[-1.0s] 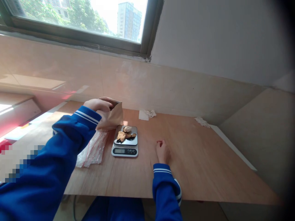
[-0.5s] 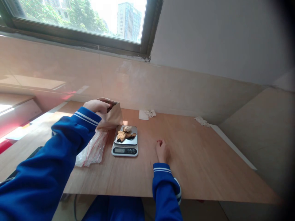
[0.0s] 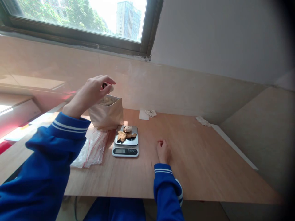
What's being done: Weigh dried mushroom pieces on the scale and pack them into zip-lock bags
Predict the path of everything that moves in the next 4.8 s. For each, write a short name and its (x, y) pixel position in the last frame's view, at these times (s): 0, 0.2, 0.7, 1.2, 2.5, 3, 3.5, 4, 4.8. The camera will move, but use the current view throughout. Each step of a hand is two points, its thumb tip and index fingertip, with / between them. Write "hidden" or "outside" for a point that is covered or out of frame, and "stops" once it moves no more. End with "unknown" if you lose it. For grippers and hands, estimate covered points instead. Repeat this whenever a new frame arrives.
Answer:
oval dried mushroom piece: (128, 129) (128, 129) (128, 129) (142, 125) (156, 146) (156, 145) (157, 145) (158, 145) (160, 144)
pale dried mushroom chunk: (108, 88) (128, 121) (120, 138) (115, 131) (127, 131) stops
left hand: (111, 86)/(114, 82) (125, 117)/(129, 113) (117, 141)/(119, 133) (116, 133)/(116, 130) (91, 149)/(95, 143) (91, 150)/(95, 144) (90, 150)/(93, 144) (87, 149)/(90, 142) (84, 152)/(90, 148)
right hand: (161, 143)/(159, 143) (161, 143)/(159, 143) (139, 134)/(137, 130) (144, 129)/(146, 126) (155, 149)/(159, 143) (156, 149)/(158, 144) (156, 149)/(158, 144) (159, 149)/(164, 141) (123, 132)/(123, 128)

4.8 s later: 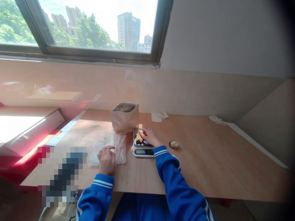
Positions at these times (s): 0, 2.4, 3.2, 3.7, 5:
pale dried mushroom chunk: (142, 133) (162, 134) (163, 133) (163, 134) hidden
small dried mushroom slice: hidden hidden (147, 119) (144, 127) (143, 131)
left hand: (110, 152)/(114, 149) (129, 117)/(130, 117) (150, 124)/(152, 112) (148, 129)/(147, 127) (117, 153)/(118, 146)
right hand: (141, 133)/(140, 130) (163, 136)/(163, 133) stops

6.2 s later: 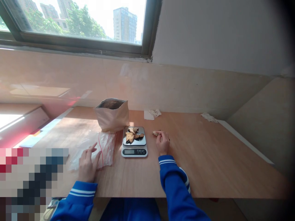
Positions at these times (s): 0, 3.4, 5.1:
bunch of dried mushroom slices: (134, 137) (130, 131) (120, 146)
left hand: (100, 152)/(97, 143) (109, 140)/(109, 134) (109, 147)/(109, 140)
right hand: (160, 135)/(156, 133) (139, 131)/(137, 128) (121, 153)/(131, 140)

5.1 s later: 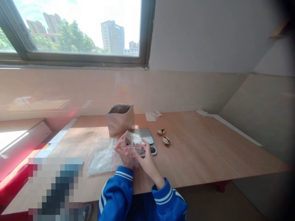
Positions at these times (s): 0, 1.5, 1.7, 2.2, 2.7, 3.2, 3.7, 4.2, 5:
clear zip-lock bag with red seal: (133, 145) (144, 164) (142, 164) (145, 162) stops
bunch of dried mushroom slices: (133, 146) (145, 166) (144, 164) (146, 163) (147, 163) (147, 163) (145, 163) (146, 164) (146, 165)
left hand: (125, 147)/(123, 142) (137, 159)/(137, 153) (124, 158)/(125, 155) (130, 156)/(130, 153) (129, 159)/(128, 156) (130, 158)/(129, 156) (131, 158)/(130, 156) (135, 160)/(134, 159) (135, 159)/(132, 155)
right hand: (136, 152)/(141, 140) (152, 155)/(147, 152) (158, 151)/(153, 151) (161, 152)/(159, 150) (163, 152)/(160, 150) (163, 152)/(159, 151) (159, 153)/(157, 151) (158, 154)/(154, 151) (157, 157)/(153, 152)

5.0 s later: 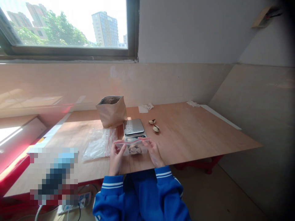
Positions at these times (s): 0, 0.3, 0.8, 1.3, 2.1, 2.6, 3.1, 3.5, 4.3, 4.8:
left hand: (125, 145)/(122, 142) (126, 145)/(126, 142) (126, 146)/(126, 143) (128, 147)/(125, 142) (129, 147)/(128, 144) (130, 149)/(129, 145) (130, 148)/(129, 146) (131, 148)/(131, 146) (133, 148)/(134, 148) (132, 146)/(131, 146)
right hand: (144, 142)/(141, 138) (141, 143)/(140, 141) (142, 143)/(141, 143) (142, 143)/(140, 138) (139, 144)/(139, 143) (140, 144)/(139, 142) (138, 147)/(136, 144) (138, 145)/(137, 144) (136, 146)/(135, 147) (135, 145)/(135, 147)

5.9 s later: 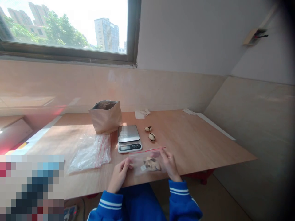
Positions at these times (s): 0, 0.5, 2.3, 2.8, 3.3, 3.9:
brown paper pouch: (106, 117) (106, 117) (106, 117) (106, 116) (109, 124) (113, 132)
clear zip-lock bag with red seal: (147, 162) hidden (167, 136) stops
bunch of dried mushroom slices: (151, 164) hidden (169, 137) stops
left hand: (128, 159)/(133, 166) (130, 162)/(130, 173) (105, 132)/(89, 127) (105, 130)/(100, 126) (102, 133)/(99, 129) (102, 135)/(99, 130)

